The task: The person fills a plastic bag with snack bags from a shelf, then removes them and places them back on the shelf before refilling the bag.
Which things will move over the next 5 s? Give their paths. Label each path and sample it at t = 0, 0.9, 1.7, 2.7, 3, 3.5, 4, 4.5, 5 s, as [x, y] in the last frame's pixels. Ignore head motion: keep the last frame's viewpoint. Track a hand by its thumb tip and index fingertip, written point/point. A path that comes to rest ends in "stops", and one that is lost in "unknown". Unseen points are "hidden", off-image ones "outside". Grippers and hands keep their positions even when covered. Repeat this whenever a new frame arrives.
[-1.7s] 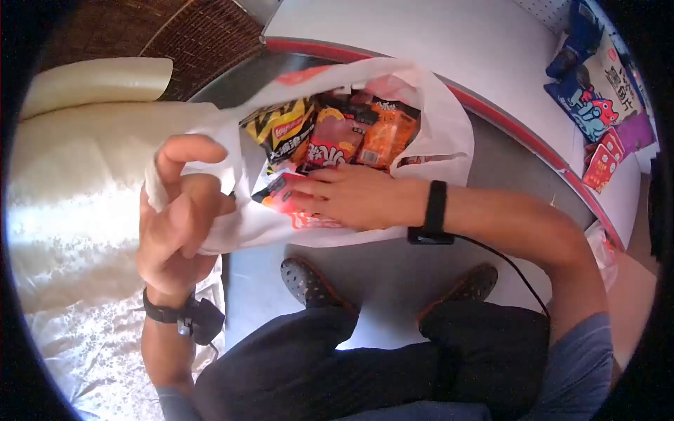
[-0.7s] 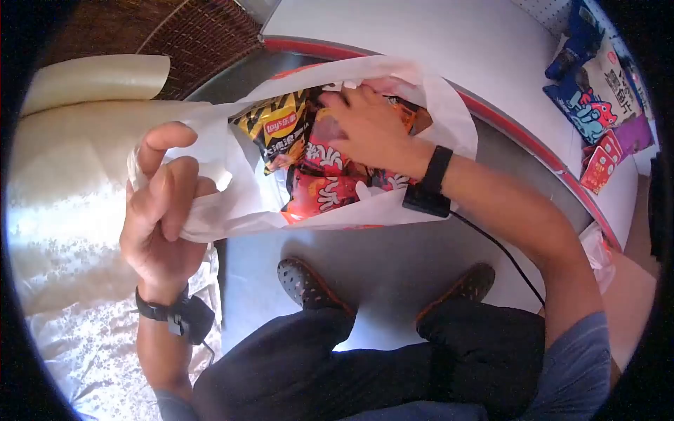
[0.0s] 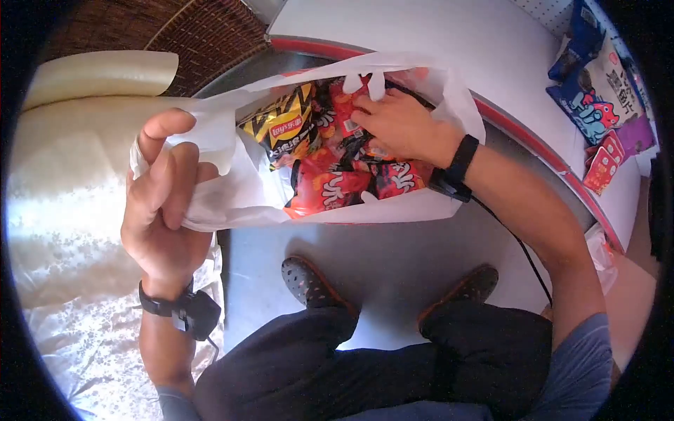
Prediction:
white plastic shopping bag: [326, 145] [305, 155] [347, 154] [357, 151] [379, 148] [381, 149] [381, 144] [383, 143] [386, 141]
small yellow and black Lay's bag: [282, 124] [298, 181] [310, 144] stops
red snack packet: [353, 105] [393, 131] stops
left hand: [152, 155]/[185, 113] [149, 184]/[191, 135] [181, 205]/[215, 148] [177, 164]/[191, 153] [171, 167]/[193, 153] [238, 186]/[226, 149] [181, 130]/[194, 130] [206, 143]/[223, 134] [290, 188]/[295, 149]
right hand: [373, 140]/[359, 115] [335, 179]/[303, 171] [344, 178]/[333, 151] [563, 103]/[546, 83] [571, 126]/[562, 110] [554, 105]/[542, 106] [541, 89]/[523, 88] [556, 95]/[545, 91] [451, 201]/[452, 176]

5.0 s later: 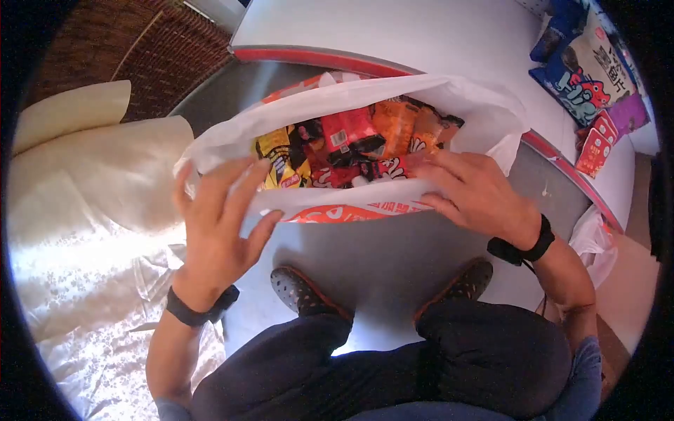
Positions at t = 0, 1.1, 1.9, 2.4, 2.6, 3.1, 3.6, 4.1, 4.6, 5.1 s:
white plastic shopping bag: [353, 147] [351, 158] [330, 127] [302, 150] [311, 174] [398, 151] stops
left hand: [256, 207]/[254, 169] [281, 236]/[287, 235] [248, 209]/[240, 145] [264, 204]/[240, 160] [267, 171]/[227, 106] unknown
right hand: [430, 204]/[429, 177] [415, 192]/[408, 176] [410, 93]/[367, 38] [285, 60]/[273, 24] unknown

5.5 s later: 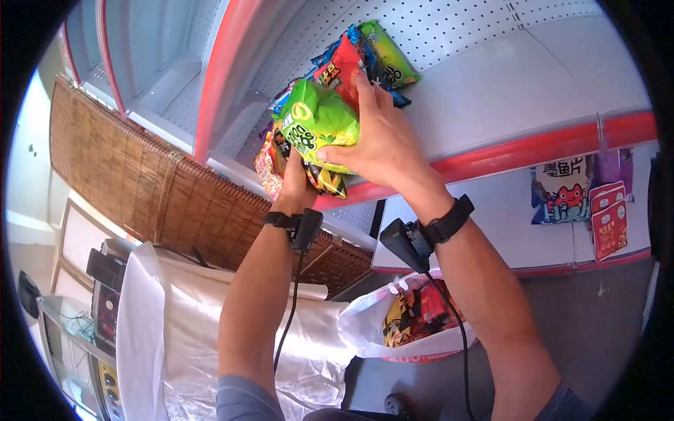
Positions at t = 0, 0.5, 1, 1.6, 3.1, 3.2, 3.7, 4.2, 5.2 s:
white plastic shopping bag: [405, 318] [405, 318] [405, 318] [405, 318] [420, 318] [419, 314] [418, 321] [420, 313] [415, 311]
bunch of green, red and yellow snack bags: [316, 121] [288, 148] [330, 287] [394, 316] [421, 312] [419, 314] [422, 314] [411, 310] [410, 313]
left hand: [300, 136]/[322, 130] [265, 177]/[286, 160] [313, 317]/[346, 299] [377, 327]/[400, 327] [392, 313]/[376, 301] [401, 318]/[381, 299] [428, 309]/[419, 292] [433, 316]/[416, 290] [431, 307]/[409, 293]
right hand: [327, 150]/[364, 76] [311, 181]/[317, 88] [339, 271]/[332, 258] [374, 307]/[395, 303] [433, 269]/[431, 260] [426, 263]/[425, 257] [411, 265]/[407, 264] [425, 241]/[419, 239] [395, 244]/[390, 233]

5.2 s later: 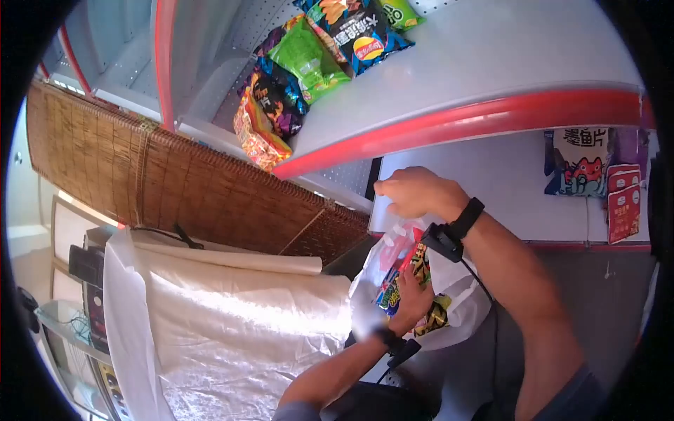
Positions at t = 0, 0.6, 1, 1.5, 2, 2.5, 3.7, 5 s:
blue and black Lay's chip bag: [279, 95] [279, 95] [279, 95] [276, 84] [272, 87] [225, 100] [371, 256] [382, 257]
purple snack bag: [284, 121] [284, 121] [284, 121] [278, 119] [273, 118] [239, 144] [398, 282] [401, 283]
orange and yellow striped snack bag: [258, 135] [258, 135] [258, 135] [269, 146] [265, 141] [240, 177] [399, 323] [404, 333]
left hand: [435, 280]/[411, 263] [372, 241]/[349, 224] [268, 100]/[222, 90] [279, 76]/[261, 59] [242, 96]/[240, 89] [184, 144]/[180, 140] [359, 295]/[357, 291] [355, 297]/[347, 298]
right hand: [396, 210]/[390, 197] [338, 207]/[335, 191] [375, 78]/[379, 70] [371, 97]/[377, 90] [371, 93]/[373, 85] [339, 106]/[364, 86] [352, 254]/[373, 233] [362, 238]/[383, 239]

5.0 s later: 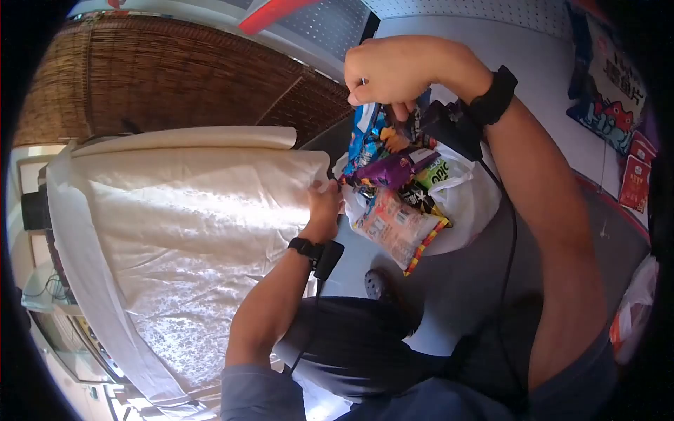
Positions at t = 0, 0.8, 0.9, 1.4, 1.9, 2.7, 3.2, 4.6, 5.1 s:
white plastic shopping bag: [432, 195] [432, 195] [432, 195] [421, 195] [413, 197] [398, 192] [398, 192] [404, 184] [404, 184]
blue and black Lay's chip bag: [374, 132] [364, 155] [364, 156] [373, 135] [366, 159] [355, 146] [347, 146] [390, 121] [390, 121]
purple snack bag: [392, 168] [390, 172] [390, 172] [387, 165] [372, 183] stops
orange and yellow striped snack bag: [400, 228] [400, 228] [400, 228] [400, 228] [400, 228] [400, 228] [400, 228] [398, 247] [379, 223]
left hand: [336, 180]/[325, 182] [346, 187]/[347, 186] [342, 187]/[344, 185] [345, 185]/[345, 185] [325, 175]/[327, 177] [317, 162]/[318, 169] [312, 162]/[317, 171] [330, 172]/[321, 170] [350, 196]/[337, 180]
right hand: [358, 93]/[386, 98] [353, 124]/[373, 127] [355, 139]/[374, 131] [386, 124]/[373, 111] [356, 162]/[354, 137] [373, 152]/[357, 130] [356, 152]/[344, 129] [399, 254]/[385, 222] [387, 213]/[363, 197]

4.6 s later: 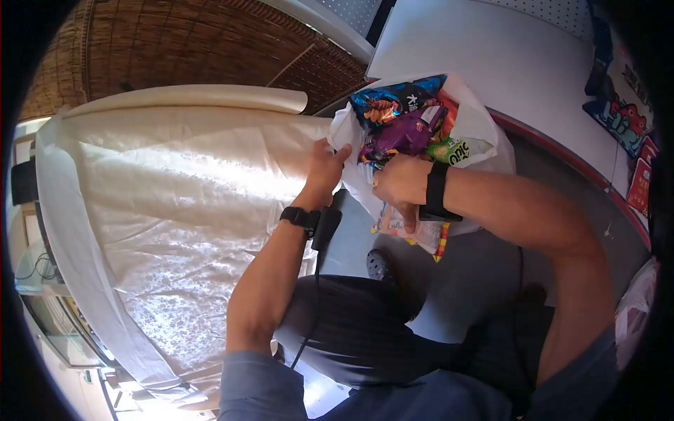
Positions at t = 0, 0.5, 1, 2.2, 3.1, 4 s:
white plastic shopping bag: [421, 158] [418, 160] [420, 171] [414, 149] [449, 157] [449, 157]
orange and yellow striped snack bag: [413, 224] [398, 195] [394, 152] [379, 169] [399, 180] [399, 180]
left hand: [343, 141]/[332, 139] [361, 169]/[346, 152] [346, 162]/[342, 156] [310, 122]/[317, 133] outside unknown
right hand: [413, 232]/[398, 198] [405, 186]/[379, 168] [373, 144]/[356, 129] [386, 174]/[375, 151] unknown

